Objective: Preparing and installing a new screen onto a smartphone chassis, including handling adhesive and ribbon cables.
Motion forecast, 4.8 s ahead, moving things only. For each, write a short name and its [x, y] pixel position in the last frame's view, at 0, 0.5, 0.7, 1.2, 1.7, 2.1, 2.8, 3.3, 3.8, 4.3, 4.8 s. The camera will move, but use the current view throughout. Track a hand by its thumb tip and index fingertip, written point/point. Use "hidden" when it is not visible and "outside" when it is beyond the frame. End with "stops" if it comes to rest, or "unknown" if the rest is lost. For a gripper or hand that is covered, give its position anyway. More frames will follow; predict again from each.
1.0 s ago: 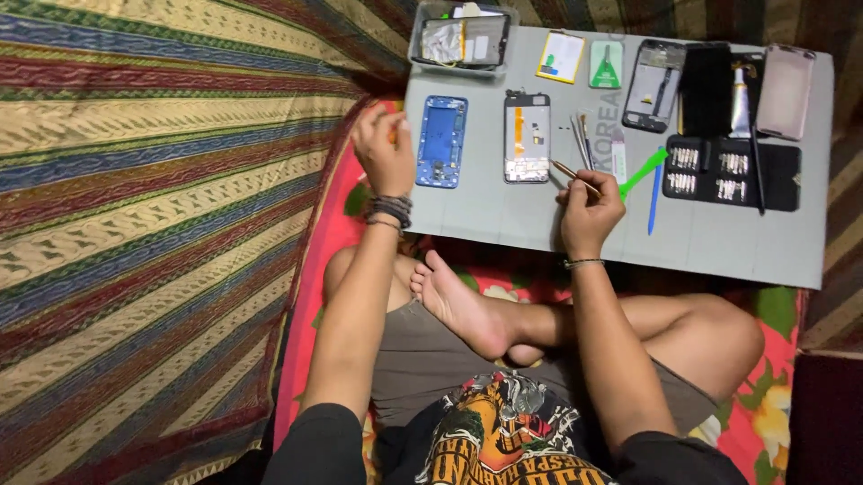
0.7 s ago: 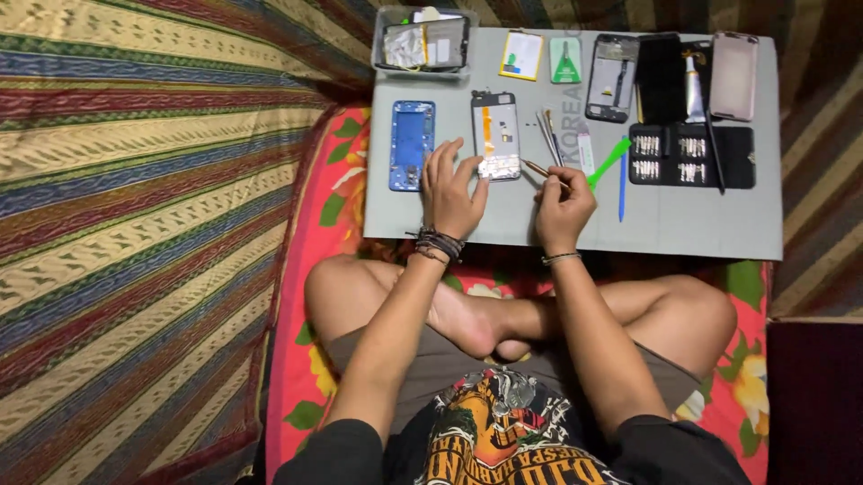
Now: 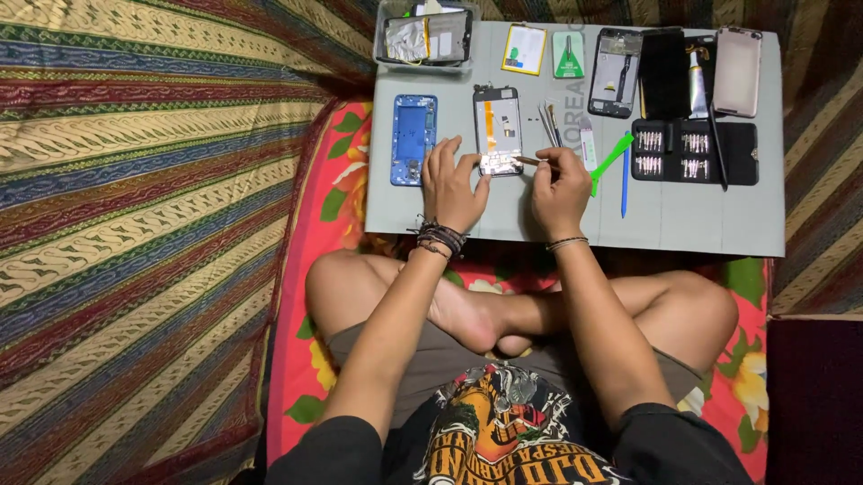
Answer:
small metal precision screwdriver: [534, 162] [520, 165] [520, 165] [518, 166] [513, 155] [513, 156] [513, 157] hidden hidden hidden hidden
right hand: [543, 164]/[536, 158] [530, 167]/[522, 164] [531, 166]/[523, 162] [531, 167]/[524, 162] [519, 156]/[519, 149] [501, 142]/[494, 127] [523, 147]/[517, 136] [506, 141]/[507, 142] [504, 146]/[497, 139] [489, 168]/[491, 156] [505, 149]/[509, 141]

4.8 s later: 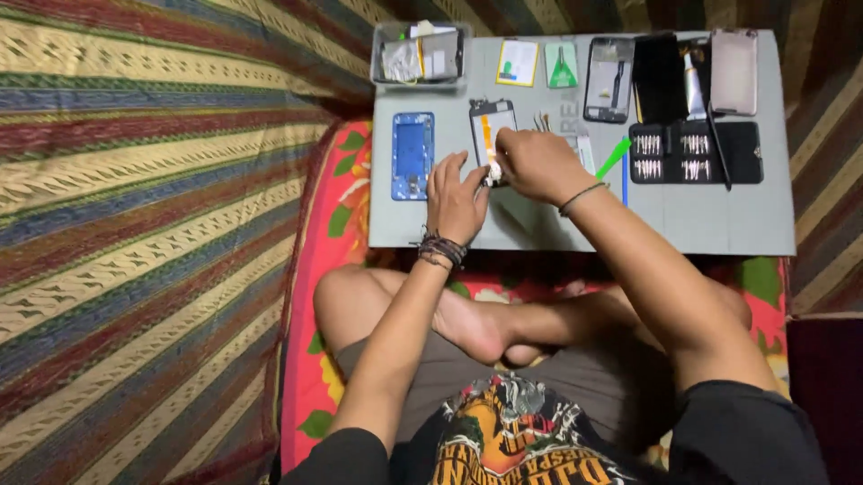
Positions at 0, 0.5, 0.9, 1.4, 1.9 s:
small metal precision screwdriver: hidden hidden hidden [528, 167] [527, 189]
right hand: [504, 160]/[507, 152] [508, 159]/[512, 157] [509, 164]/[508, 163] [543, 170]/[532, 164] [531, 193]/[530, 190]

